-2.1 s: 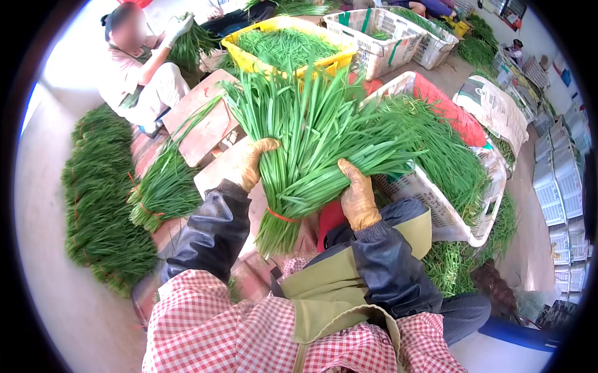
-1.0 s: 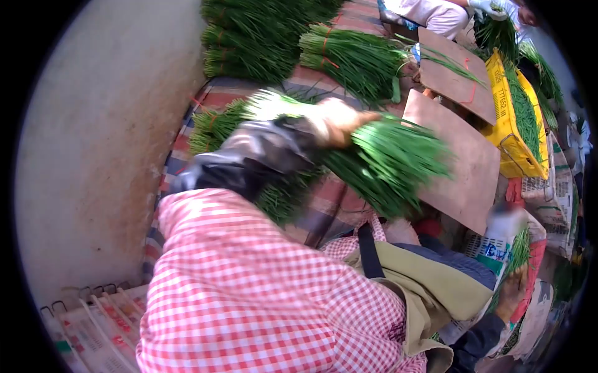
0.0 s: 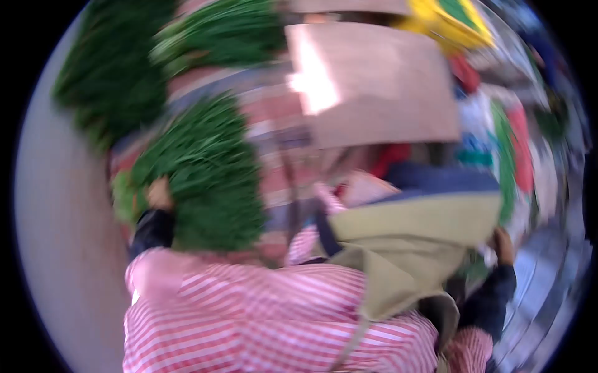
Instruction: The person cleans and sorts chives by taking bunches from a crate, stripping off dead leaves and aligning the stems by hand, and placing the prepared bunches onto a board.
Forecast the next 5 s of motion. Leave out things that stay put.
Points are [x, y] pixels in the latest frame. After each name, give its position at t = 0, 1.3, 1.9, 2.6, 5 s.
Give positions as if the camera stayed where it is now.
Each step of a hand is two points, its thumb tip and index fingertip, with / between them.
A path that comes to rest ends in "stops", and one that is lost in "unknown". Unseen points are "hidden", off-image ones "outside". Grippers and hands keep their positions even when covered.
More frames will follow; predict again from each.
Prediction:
chive bundle tied with red band: [187, 177] hidden hidden hidden [292, 156]
left hand: [167, 195]/[164, 176] [503, 189]/[510, 189] [493, 162]/[487, 150] [499, 158]/[491, 150] [516, 177]/[505, 177]
right hand: [495, 227]/[491, 228] [472, 292]/[468, 292] [404, 277]/[402, 275] [418, 215]/[413, 209] [500, 187]/[489, 197]

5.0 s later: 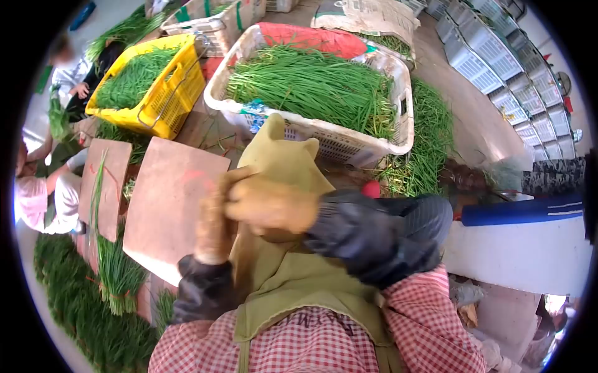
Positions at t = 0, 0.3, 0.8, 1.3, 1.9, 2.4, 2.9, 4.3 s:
red tie string: [198, 176] [187, 224] [168, 233] hidden hidden hidden hidden [166, 217]
single chive stalk: hidden hidden hidden [389, 68] [436, 122] [420, 147] [419, 153] [117, 195]
left hand: [220, 184]/[241, 173] [151, 200]/[167, 199] [132, 210]/[137, 221] [342, 51]/[353, 73] [445, 134]/[447, 140] [437, 133]/[437, 147] [436, 127]/[443, 156] [110, 222]/[109, 216]
right hand: [227, 212]/[239, 224] [261, 125]/[256, 136] [370, 91]/[382, 98] [401, 90]/[398, 84] [465, 131]/[459, 125] [485, 147]/[489, 151] [467, 120]/[458, 118] [447, 170]/[445, 174]

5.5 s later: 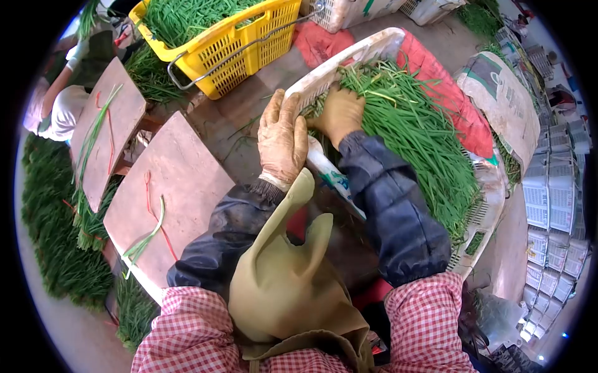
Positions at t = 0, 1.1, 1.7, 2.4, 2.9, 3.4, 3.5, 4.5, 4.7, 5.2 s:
large untied bunch of chives: [378, 107] [399, 150] [444, 195] [512, 372] [423, 300] [413, 305] [424, 325] [417, 314] [421, 311] [466, 325]
left hand: [302, 122]/[294, 96] [383, 152]/[391, 114] [371, 127]/[366, 99] unknown
right hand: [309, 122]/[334, 91] [392, 132]/[419, 89] [483, 164]/[486, 156] unknown

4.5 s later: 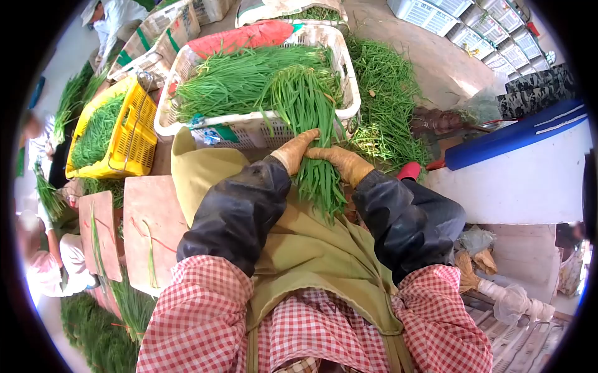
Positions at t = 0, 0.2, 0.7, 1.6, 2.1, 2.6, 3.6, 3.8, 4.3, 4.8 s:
large untied bunch of chives: [311, 131] [309, 125] [342, 88] [381, 163] [407, 125] [366, 176] [356, 186] [362, 180] [343, 169] [327, 130]
left hand: [313, 135]/[318, 133] [321, 136]/[325, 136] [341, 150]/[338, 151] [350, 190]/[338, 196] [389, 133]/[415, 168] [367, 178]/[373, 184] [363, 192]/[363, 199] [365, 192]/[366, 197] [289, 189]/[294, 173] [267, 128]/[280, 105]
right hand: [308, 151]/[305, 157] [311, 152]/[305, 157] [406, 96]/[401, 84] [403, 159]/[404, 160] [422, 132]/[422, 132] [409, 173]/[400, 172] [358, 177]/[345, 179] [387, 173]/[360, 169] [389, 173]/[374, 165] [388, 164]/[367, 163]

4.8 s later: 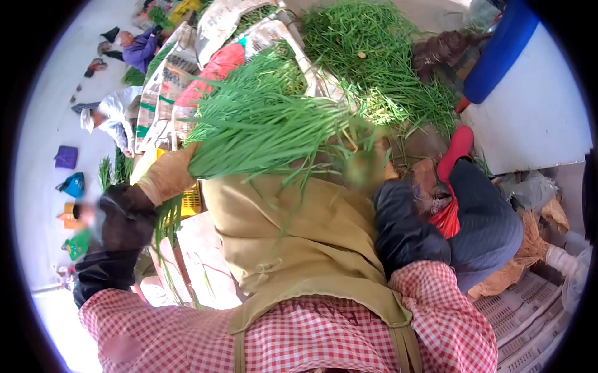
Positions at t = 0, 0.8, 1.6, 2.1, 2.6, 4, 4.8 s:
large untied bunch of chives: [262, 140] [222, 202] [225, 177] [197, 175] [197, 177] [221, 195] [226, 212]
handful of stripped chive leaves: hidden [329, 168] [277, 207] [360, 84] hidden hidden hidden
left hand: [197, 174]/[203, 148] [170, 228]/[173, 208] [195, 232]/[200, 223] [208, 251]/[211, 242] [192, 257]/[197, 245] [169, 229]/[160, 202] [194, 262]/[187, 239]
right hand: [377, 132]/[355, 140] [311, 133]/[304, 146] [248, 171]/[242, 190] [353, 71]/[347, 79] [223, 159]/[229, 179] [322, 126]/[324, 128] [324, 143]/[335, 136]

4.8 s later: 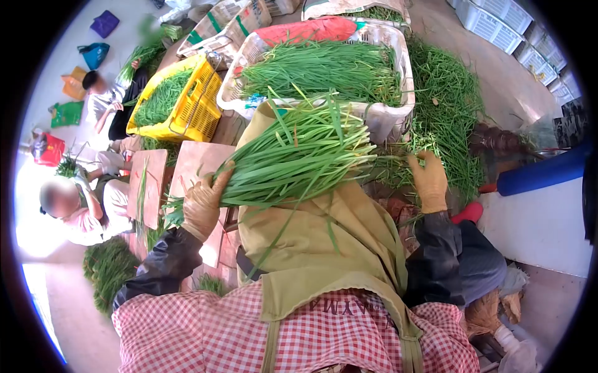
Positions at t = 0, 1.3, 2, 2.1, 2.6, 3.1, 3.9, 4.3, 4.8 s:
large untied bunch of chives: [290, 160] [277, 161] [277, 161] [277, 161] [281, 159] [286, 162] [278, 160] [281, 151] [274, 143]
left hand: [215, 192]/[230, 164] [197, 179]/[214, 156] [203, 176]/[218, 151] [204, 179]/[216, 151] [202, 176]/[217, 145] [214, 176]/[221, 149] [236, 218]/[223, 174] [249, 213]/[228, 178] [246, 215]/[249, 196]
right hand: [412, 158]/[418, 157] [380, 155]/[372, 153] [338, 145]/[357, 136] [337, 151]/[360, 144] [341, 140]/[351, 125] [403, 150]/[407, 151] [305, 131]/[300, 142] [460, 108]/[455, 111] [430, 139]/[434, 131]

